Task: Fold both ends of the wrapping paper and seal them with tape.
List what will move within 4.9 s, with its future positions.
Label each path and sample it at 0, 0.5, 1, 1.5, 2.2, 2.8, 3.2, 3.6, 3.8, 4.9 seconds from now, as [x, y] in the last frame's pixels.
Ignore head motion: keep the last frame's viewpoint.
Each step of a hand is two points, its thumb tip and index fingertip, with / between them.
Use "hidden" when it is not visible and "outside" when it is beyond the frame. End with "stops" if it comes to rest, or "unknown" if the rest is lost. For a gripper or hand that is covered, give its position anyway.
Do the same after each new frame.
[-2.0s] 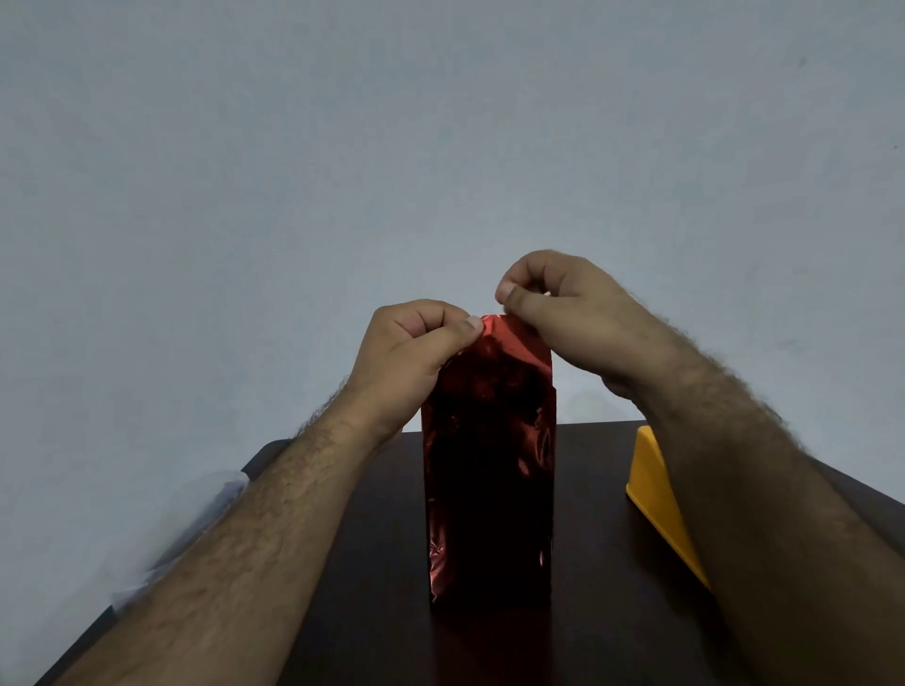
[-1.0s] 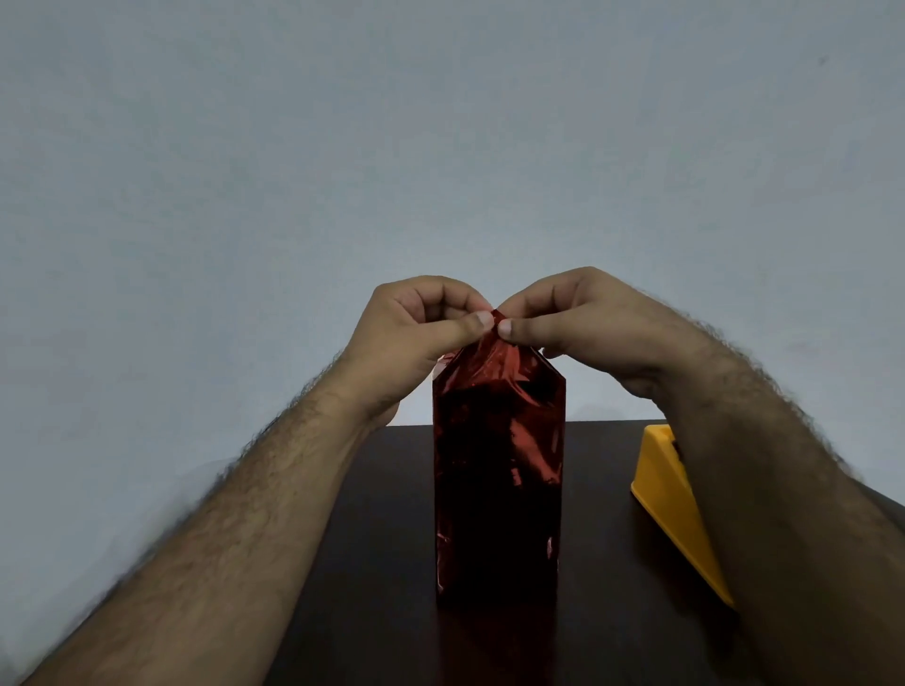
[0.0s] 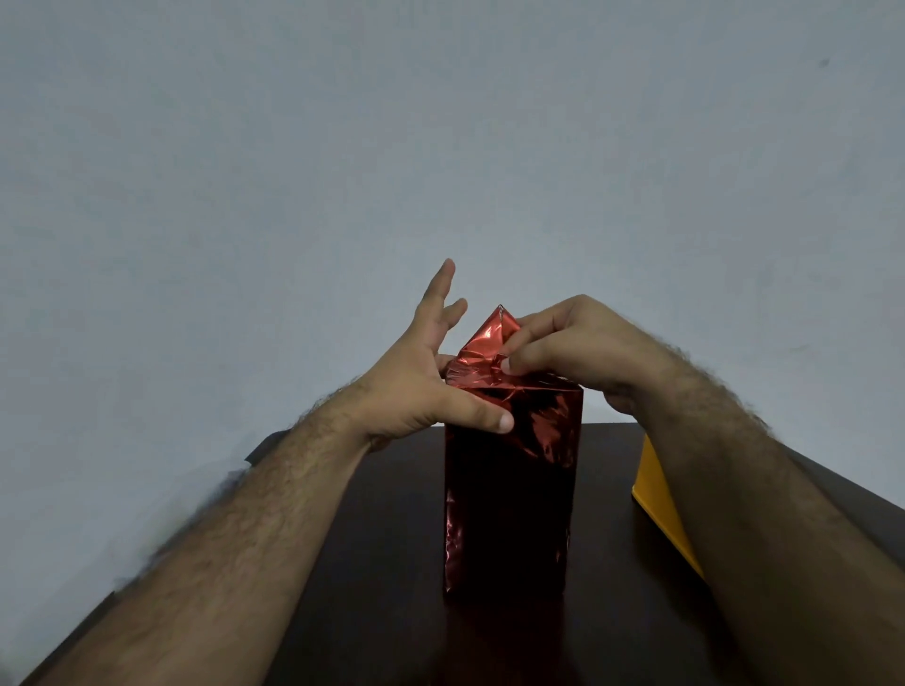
box wrapped in red foil: [509, 474] [509, 472] [510, 473] [490, 482] [483, 501] [489, 508] [489, 507] [491, 505] [490, 508] [471, 490]
piece of clear tape: hidden hidden hidden hidden hidden [766, 512] [775, 512] [782, 534] [784, 531] [560, 320]
left hand: [510, 432]/[464, 261] [517, 412]/[484, 277] [523, 403]/[510, 365] [532, 417]/[500, 373] [532, 410]/[498, 382] [524, 411]/[492, 382] [520, 411]/[494, 380] [518, 413]/[497, 377] [516, 415]/[498, 378] [521, 409]/[500, 382]
right hand: [510, 370]/[501, 357] [511, 374]/[501, 351] [510, 371]/[499, 359] [571, 370]/[557, 384] [764, 509]/[782, 512] [806, 536]/[825, 536] [830, 531]/[842, 532] [802, 562]/[844, 576] [813, 535]/[823, 546] [565, 302]/[567, 318]

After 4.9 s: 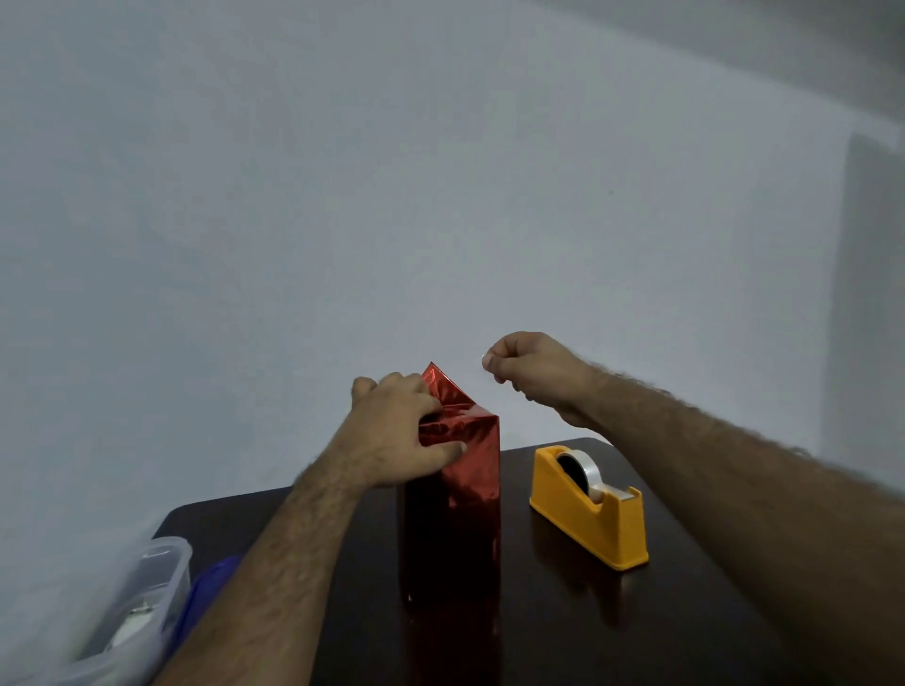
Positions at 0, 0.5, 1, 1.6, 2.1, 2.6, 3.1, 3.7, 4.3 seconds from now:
box wrapped in red foil: [451, 498] [446, 497] [446, 497] [448, 497] [450, 503] [459, 499] [515, 489] stops
yellow tape dispenser: [588, 509] [588, 509] [588, 509] [588, 509] [588, 509] [588, 509] [598, 506] [617, 508] [624, 509]
piece of clear tape: [484, 371] [455, 402] [453, 411] [447, 410] [451, 412] [472, 411] hidden hidden hidden
left hand: [467, 438]/[442, 421] [464, 437]/[438, 423] [464, 441]/[438, 421] [464, 438]/[448, 418] [462, 440]/[448, 413] [465, 415]/[454, 393] [533, 449]/[530, 442] [599, 486]/[598, 495] [611, 483]/[610, 483]
right hand: [486, 358]/[488, 369] [453, 398]/[466, 407] [452, 405]/[490, 400] [438, 411]/[455, 417] [452, 401]/[454, 424] [599, 463]/[623, 446] [611, 543]/[610, 500] [592, 541]/[616, 521] [595, 543]/[632, 530]

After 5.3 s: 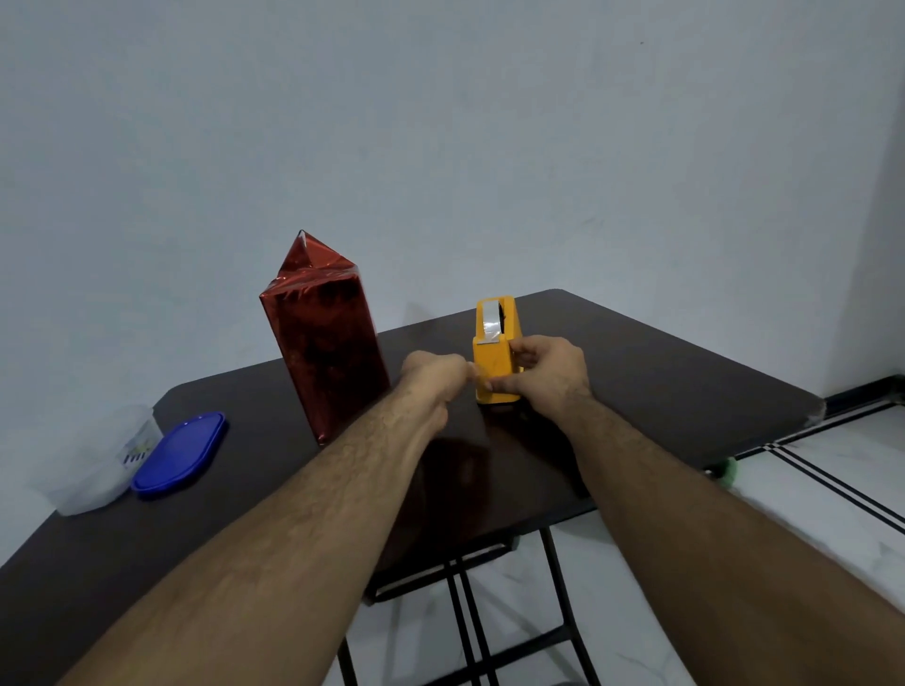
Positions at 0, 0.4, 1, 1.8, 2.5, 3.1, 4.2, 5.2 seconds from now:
box wrapped in red foil: [328, 347] [328, 347] [310, 351] [302, 349] [296, 360] [290, 360] [290, 359] [278, 348]
yellow tape dispenser: [496, 351] [479, 349] [412, 360] stops
piece of clear tape: [478, 373] [417, 308] [257, 257] [274, 270] [270, 288] [267, 293] hidden hidden
left hand: [473, 372]/[463, 369] [406, 298]/[408, 300] [241, 255]/[250, 256] [264, 269]/[270, 265] [263, 283]/[266, 284] [270, 289]/[254, 287] [248, 273]/[263, 294] [256, 309]/[288, 285]
right hand: [482, 387]/[512, 346] [476, 366]/[507, 309] [283, 257]/[328, 269] [287, 275]/[318, 285] [279, 281]/[312, 277] [267, 285]/[312, 280] [276, 253]/[316, 270] [317, 301]/[299, 268]

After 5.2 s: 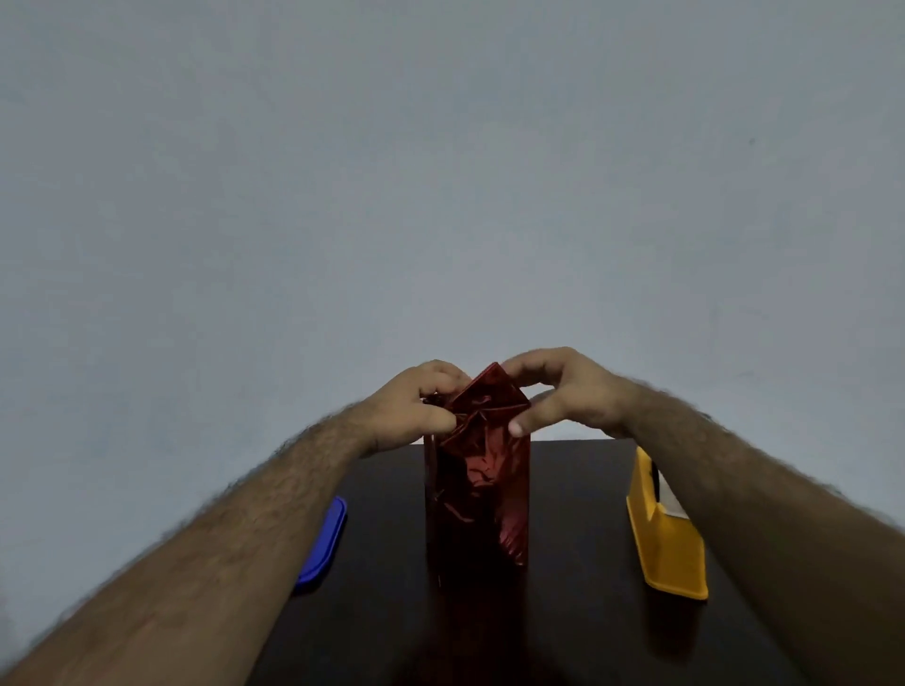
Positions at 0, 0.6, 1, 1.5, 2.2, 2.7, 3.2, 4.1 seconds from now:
left hand: [448, 426]/[480, 405] [452, 378]/[458, 387] [460, 395]/[464, 392] [463, 396]/[469, 372] [473, 391]/[486, 398] [465, 390]/[491, 390] [476, 389]/[502, 390] [464, 396]/[496, 394]
right hand: [513, 432]/[495, 390] [463, 368]/[483, 383] [472, 385]/[487, 384] [481, 398]/[486, 388] [494, 395]/[489, 395] [505, 384]/[499, 390] [592, 420]/[594, 433] [694, 510]/[699, 503]

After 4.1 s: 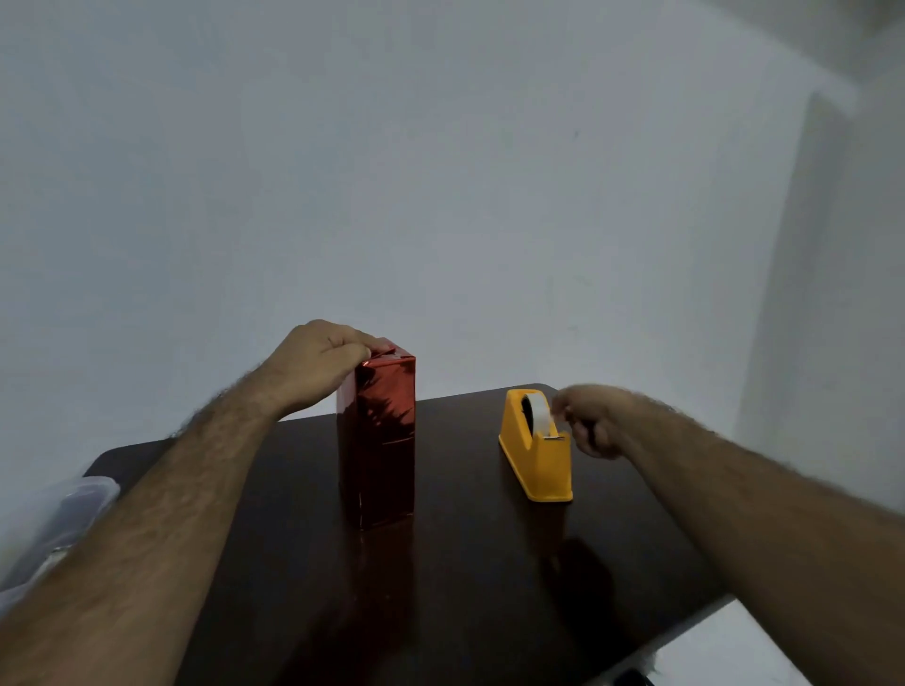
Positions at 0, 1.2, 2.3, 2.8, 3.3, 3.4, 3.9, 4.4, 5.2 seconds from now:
piece of clear tape: [556, 421] [557, 469] [391, 338] [385, 349] stops
left hand: [359, 350]/[393, 346] [359, 347]/[389, 344] [356, 351]/[390, 345] [356, 351]/[387, 344] [355, 351]/[372, 357] [355, 351]/[373, 357] [356, 352]/[374, 355] [364, 348]/[372, 344] [364, 347]/[374, 323]
right hand: [558, 430]/[562, 422] [555, 466]/[554, 478] [408, 338]/[417, 334] [407, 336]/[404, 331] [397, 341]/[426, 344] [398, 351]/[423, 371] [394, 358]/[378, 364] [408, 335]/[418, 346] [391, 319]/[406, 352]

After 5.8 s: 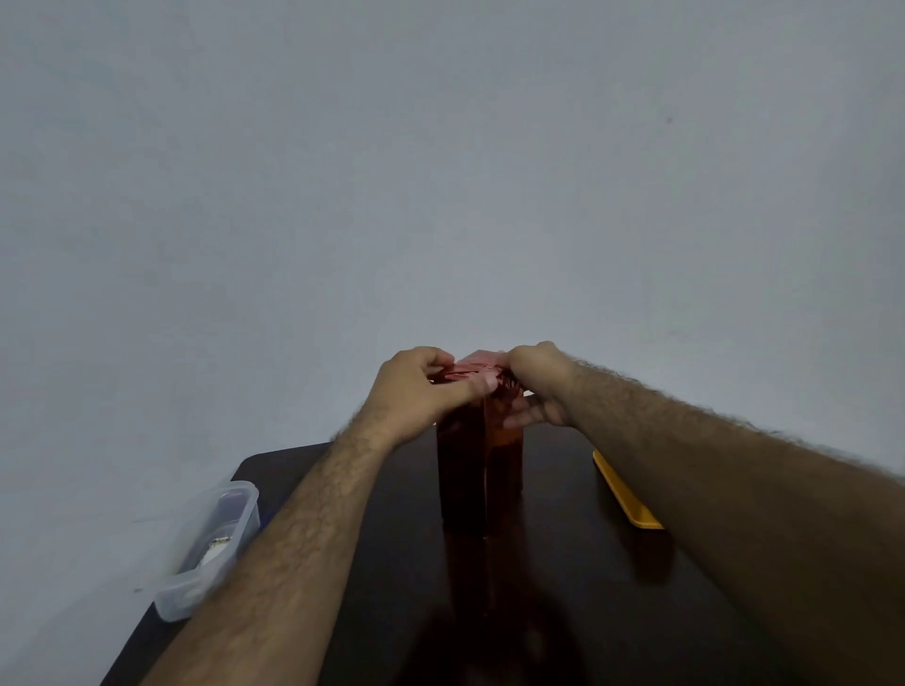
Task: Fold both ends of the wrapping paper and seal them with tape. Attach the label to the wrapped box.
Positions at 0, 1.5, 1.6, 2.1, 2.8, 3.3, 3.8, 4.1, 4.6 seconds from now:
box wrapped in red foil: [481, 447] [475, 498] [474, 499] [477, 503] [482, 464] stops
small white label: [215, 552] [215, 552] [215, 552] [215, 552] hidden hidden hidden [231, 527] [227, 523]
left hand: [489, 375]/[457, 366] [511, 586]/[434, 494] [525, 606]/[435, 495] [525, 601]/[433, 500] [289, 505]/[274, 484] [236, 554]/[154, 543] stops
right hand: [501, 369]/[495, 371] [538, 508]/[533, 489] [539, 509]/[533, 489] [548, 521]/[542, 499] [365, 471]/[370, 468] [208, 549]/[211, 531] [218, 543]/[214, 534] [231, 516]/[204, 508] [234, 500]/[194, 485]

